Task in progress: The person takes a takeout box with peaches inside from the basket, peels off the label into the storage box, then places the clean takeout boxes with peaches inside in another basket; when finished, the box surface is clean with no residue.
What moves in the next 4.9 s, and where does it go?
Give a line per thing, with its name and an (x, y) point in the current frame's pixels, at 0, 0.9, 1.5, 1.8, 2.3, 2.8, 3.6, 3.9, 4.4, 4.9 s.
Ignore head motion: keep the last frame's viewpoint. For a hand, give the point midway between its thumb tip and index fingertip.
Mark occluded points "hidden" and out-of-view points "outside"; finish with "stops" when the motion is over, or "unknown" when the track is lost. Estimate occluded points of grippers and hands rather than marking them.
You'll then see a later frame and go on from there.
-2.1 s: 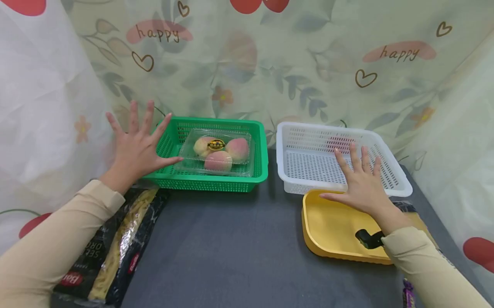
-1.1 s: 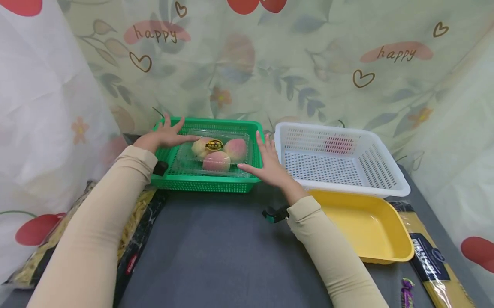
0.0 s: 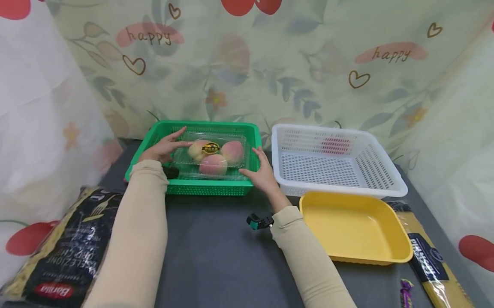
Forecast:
clear plastic box of peaches: (211, 156) (211, 154) (202, 150) (197, 144) (195, 141) (190, 149) (184, 211) (181, 232) (187, 243) (207, 243)
black and yellow sticker label: (211, 148) (211, 146) (202, 142) (197, 136) (195, 130) (186, 137) (181, 198) (181, 219) (188, 231) (206, 231)
left hand: (192, 137) (195, 144) (181, 135) (175, 129) (169, 122) (157, 131) (145, 189) (145, 205) (156, 218) (174, 221)
right hand: (246, 158) (249, 159) (249, 158) (249, 158) (249, 159) (253, 161) (255, 160) (254, 161) (253, 161) (241, 171)

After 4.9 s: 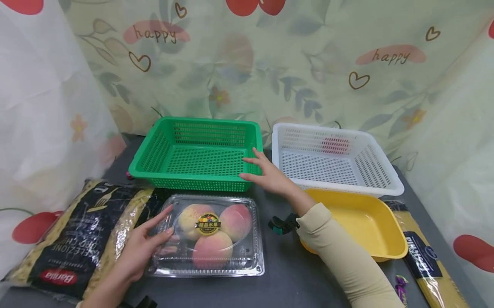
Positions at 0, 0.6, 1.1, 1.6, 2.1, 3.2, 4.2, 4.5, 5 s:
clear plastic box of peaches: (208, 235) (241, 234) (248, 232) stops
black and yellow sticker label: (208, 224) (239, 224) (247, 223) stops
left hand: (176, 214) (208, 216) (217, 215) stops
right hand: (242, 167) (240, 203) (242, 211) (243, 214) (240, 211) (247, 212) (247, 209) stops

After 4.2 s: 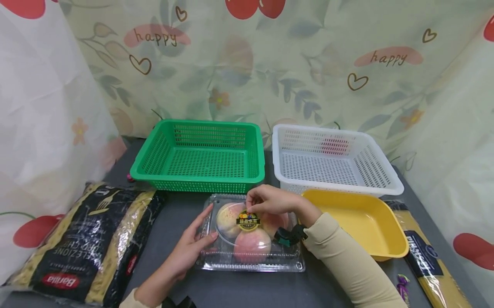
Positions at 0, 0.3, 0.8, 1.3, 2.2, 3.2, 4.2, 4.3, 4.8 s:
black and yellow sticker label: (249, 222) (248, 221) (248, 220) (248, 218) (272, 202) (315, 205) (330, 213) stops
right hand: (248, 210) (248, 209) (249, 209) (249, 203) (274, 194) (313, 197) (335, 207) (335, 208) (334, 212)

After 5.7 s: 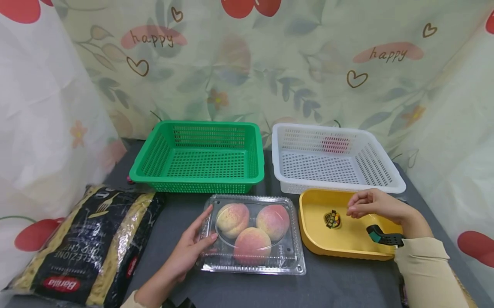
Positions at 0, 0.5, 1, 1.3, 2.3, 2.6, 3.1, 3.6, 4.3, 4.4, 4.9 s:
clear plastic box of peaches: (251, 234) (251, 234) (251, 234) (251, 234) (251, 234) (254, 235) (254, 233) (257, 219) (283, 171) (288, 168) (304, 153)
left hand: (217, 216) (216, 216) (217, 217) (217, 216) (227, 223) (225, 221) (218, 215) (216, 198) (241, 158) (246, 154) (265, 139)
right hand: (346, 207) (363, 191) (378, 171) (388, 157) (381, 164) stops

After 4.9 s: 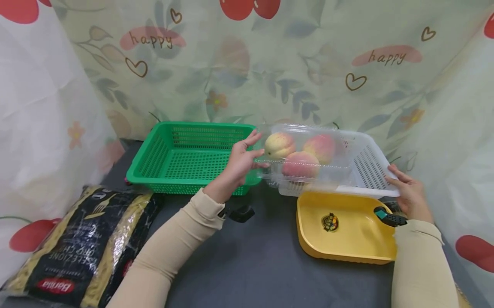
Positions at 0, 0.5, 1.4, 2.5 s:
clear plastic box of peaches: (302, 156) (313, 146) (317, 154) (322, 162)
left hand: (263, 141) (278, 132) (287, 139) (301, 143)

